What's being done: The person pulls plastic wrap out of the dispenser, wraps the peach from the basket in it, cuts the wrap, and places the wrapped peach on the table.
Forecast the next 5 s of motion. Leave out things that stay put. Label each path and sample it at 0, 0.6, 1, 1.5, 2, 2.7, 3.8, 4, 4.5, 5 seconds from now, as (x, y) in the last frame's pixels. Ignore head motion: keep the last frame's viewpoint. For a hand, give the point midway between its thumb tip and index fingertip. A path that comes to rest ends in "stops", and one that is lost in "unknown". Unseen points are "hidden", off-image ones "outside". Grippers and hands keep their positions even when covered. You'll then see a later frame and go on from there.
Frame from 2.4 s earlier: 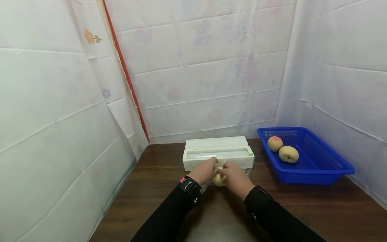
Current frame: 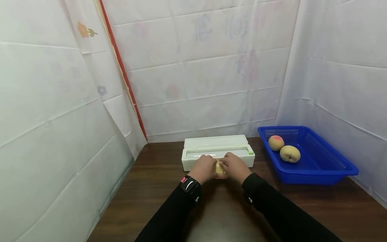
yellow peach: (220, 169) (217, 168) (218, 168) (219, 168) (220, 170) (222, 171) (227, 173) stops
clear plastic wrap sheet: (220, 167) (220, 167) (238, 170) (239, 168) (229, 168) (235, 173) (239, 175) stops
left hand: (214, 174) (210, 173) (212, 170) (212, 171) (212, 173) (213, 175) (232, 159) (242, 153) (247, 153) (246, 152)
right hand: (215, 163) (213, 166) (213, 167) (212, 167) (220, 162) (248, 151) (243, 152) stops

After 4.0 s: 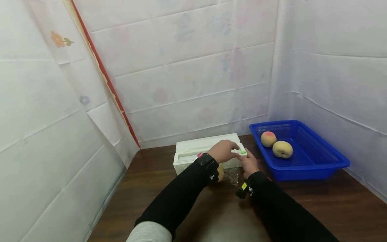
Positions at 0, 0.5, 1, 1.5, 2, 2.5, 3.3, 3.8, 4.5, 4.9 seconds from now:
left hand: (234, 153) (239, 152) (238, 151) (237, 153) (236, 151) (236, 153) (232, 152) (229, 154) (224, 154) (225, 154)

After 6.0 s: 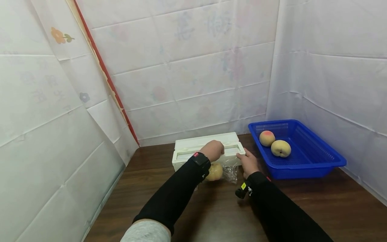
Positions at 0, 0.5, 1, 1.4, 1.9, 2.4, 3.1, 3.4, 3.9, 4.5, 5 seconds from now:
left hand: (218, 153) (215, 154) (212, 154) (211, 155) (208, 155) (206, 156) (202, 156) (199, 157) (195, 158) (191, 159) (187, 160)

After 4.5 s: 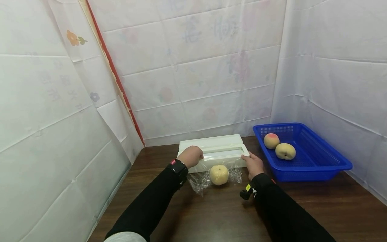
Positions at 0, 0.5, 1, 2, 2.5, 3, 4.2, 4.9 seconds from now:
yellow peach: (220, 175) (220, 175) (220, 175) (220, 175) (220, 175) (219, 175) (222, 186) (225, 193)
clear plastic wrap sheet: (215, 176) (215, 176) (215, 176) (215, 176) (215, 176) (229, 175) (220, 180) (225, 192)
left hand: (196, 159) (192, 160) (189, 160) (179, 161) (176, 165) (210, 172) (215, 192) (217, 196)

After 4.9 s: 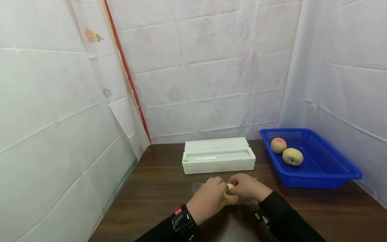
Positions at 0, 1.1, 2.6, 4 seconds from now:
yellow peach: (230, 194) (225, 186) (226, 178) (222, 163)
clear plastic wrap sheet: (230, 192) (225, 185) (229, 181) (224, 167)
left hand: (222, 196) (217, 190) (218, 185) (210, 158)
right hand: (223, 194) (221, 189) (221, 172) (222, 158)

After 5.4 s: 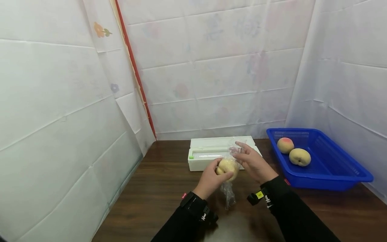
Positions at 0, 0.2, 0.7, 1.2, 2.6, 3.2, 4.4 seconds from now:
clear plastic wrap sheet: (229, 177) (229, 177) (229, 177) (228, 186) (229, 188) (230, 188) (229, 184)
right hand: (231, 148) (232, 146) (227, 153) (219, 163) (218, 168) (217, 166) (223, 160)

